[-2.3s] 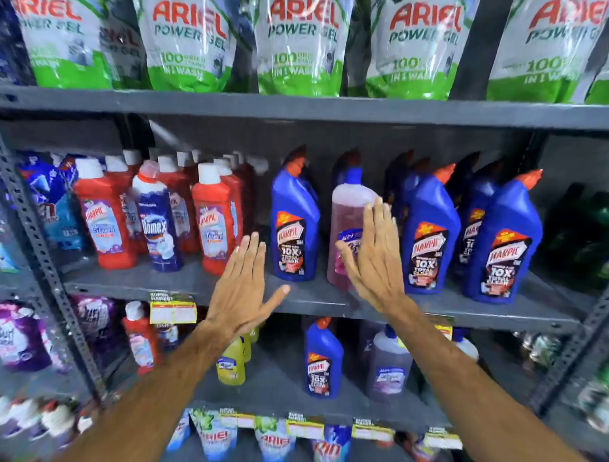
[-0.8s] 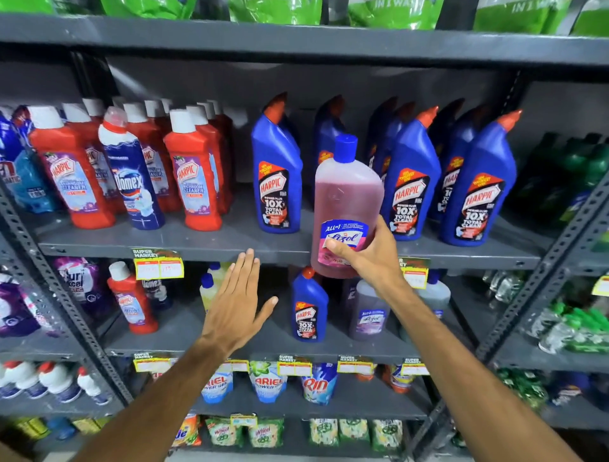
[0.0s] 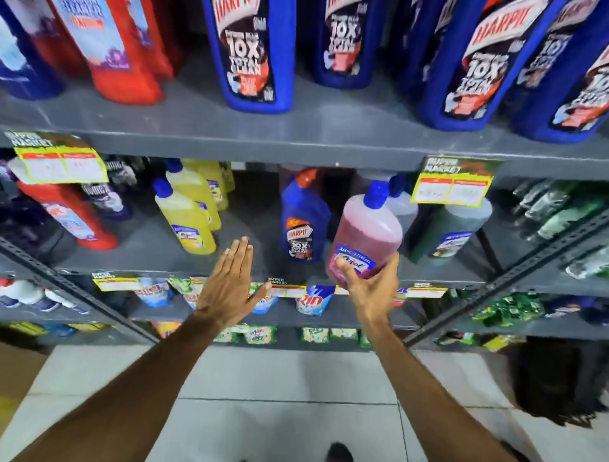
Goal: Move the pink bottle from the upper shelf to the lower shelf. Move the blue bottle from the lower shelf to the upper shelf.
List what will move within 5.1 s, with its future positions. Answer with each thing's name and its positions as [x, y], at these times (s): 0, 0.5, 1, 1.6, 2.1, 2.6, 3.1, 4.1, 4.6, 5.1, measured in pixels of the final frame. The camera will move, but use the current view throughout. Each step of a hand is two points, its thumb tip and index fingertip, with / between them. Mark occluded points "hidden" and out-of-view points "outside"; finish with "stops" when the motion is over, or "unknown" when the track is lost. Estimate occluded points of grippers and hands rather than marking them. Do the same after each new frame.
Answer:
pink Lizol bottle: [366, 233] [351, 228] [347, 219] [348, 228] stops
blue Harpic bottle: [304, 219] [304, 219] [304, 219] [304, 219] [291, 213] [283, 226] [300, 160] outside outside outside
left hand: [268, 284]/[247, 247] [273, 277]/[252, 249] [271, 278]/[251, 251] [272, 276]/[252, 251] [271, 274]/[252, 251] [264, 272]/[240, 233] [232, 228]/[195, 157] [245, 142]/[196, 86] [246, 143]/[200, 87] [247, 143]/[202, 90]
right hand: [337, 260]/[374, 249] [331, 247]/[361, 239] [324, 241]/[360, 239] [286, 217]/[318, 186] [289, 222]/[307, 189] [279, 238]/[299, 203] [273, 168]/[313, 64] outside outside [331, 100]/[367, 59]

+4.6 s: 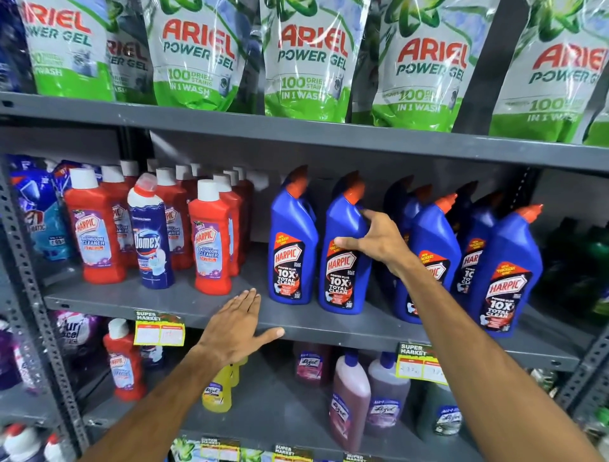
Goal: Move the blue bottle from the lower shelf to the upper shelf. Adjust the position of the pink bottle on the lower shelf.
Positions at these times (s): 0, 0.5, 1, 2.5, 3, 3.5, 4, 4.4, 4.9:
pink Lizol bottle: [350, 400] [350, 400] [350, 400] [350, 400] [342, 391] [310, 376] stops
blue Harpic bottle: [345, 251] [346, 249] [346, 249] [357, 262] stops
left hand: [281, 328]/[256, 289] [282, 329]/[257, 291] [282, 329]/[256, 291] [278, 452]/[257, 414] [280, 445]/[259, 416] [280, 443]/[260, 415] [280, 444]/[260, 414] stops
right hand: [332, 243]/[351, 218] [334, 303]/[356, 279] [336, 301]/[358, 277] [340, 418]/[365, 406] [331, 415]/[355, 409] [303, 409]/[320, 392] [307, 418]/[320, 398] [308, 420]/[320, 399] [303, 423]/[326, 393]

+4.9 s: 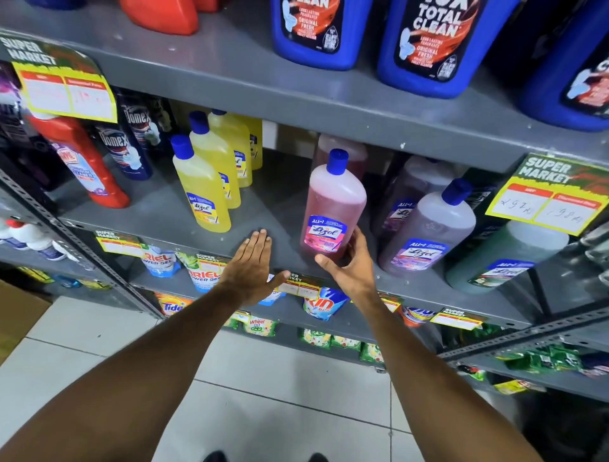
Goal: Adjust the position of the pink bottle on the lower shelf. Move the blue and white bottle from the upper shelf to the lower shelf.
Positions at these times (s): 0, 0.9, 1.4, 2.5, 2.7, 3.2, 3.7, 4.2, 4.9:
blue and white Domex bottle: [55, 4] [55, 4] [55, 4] outside outside [6, 43] [106, 170] [136, 163] [107, 145]
left hand: [287, 271]/[265, 236] [11, 195]/outside outside outside outside outside [61, 234]/[52, 195] [97, 238]/[86, 209] [98, 239]/[85, 208]
right hand: [315, 255]/[348, 228] [47, 93]/[65, 45] outside outside outside outside [90, 208]/[115, 189] [135, 196]/[157, 182] [143, 196]/[177, 181]

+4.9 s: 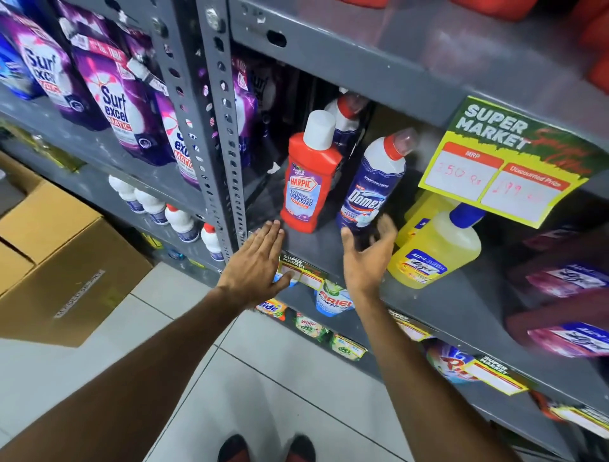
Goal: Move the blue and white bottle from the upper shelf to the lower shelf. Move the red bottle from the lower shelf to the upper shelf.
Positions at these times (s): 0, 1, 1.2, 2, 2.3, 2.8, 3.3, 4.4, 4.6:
red Harpic bottle: [309, 175] [304, 208] [317, 213] outside outside outside outside outside outside
left hand: [293, 269]/[278, 228] [287, 279]/[267, 230] [283, 294]/[258, 228] [361, 91]/outside [364, 83]/outside [347, 117]/[289, 15] [358, 107]/outside [359, 106]/outside [361, 107]/outside
right hand: [344, 231]/[380, 220] [296, 246]/[315, 226] [299, 263]/[320, 232] outside outside outside outside [459, 5]/outside [459, 9]/outside

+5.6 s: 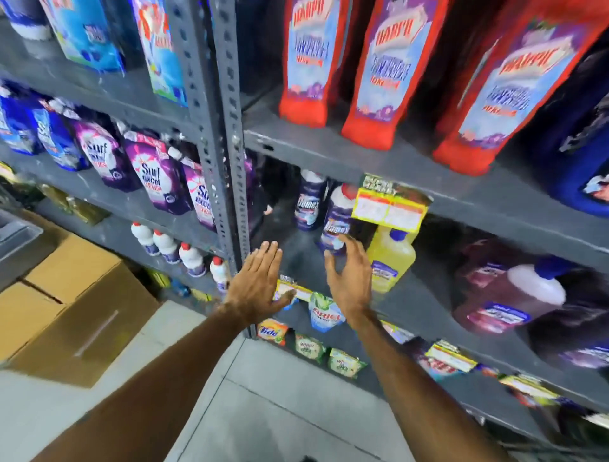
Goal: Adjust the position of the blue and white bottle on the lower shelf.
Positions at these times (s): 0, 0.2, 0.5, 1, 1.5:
blue and white Domex bottle: [338, 219] [338, 219] [338, 218] [307, 216] [293, 212]
right hand: [330, 252]/[339, 235] [331, 249]/[353, 234] [327, 245]/[346, 232] [298, 246]/[311, 234] [285, 241]/[299, 231]

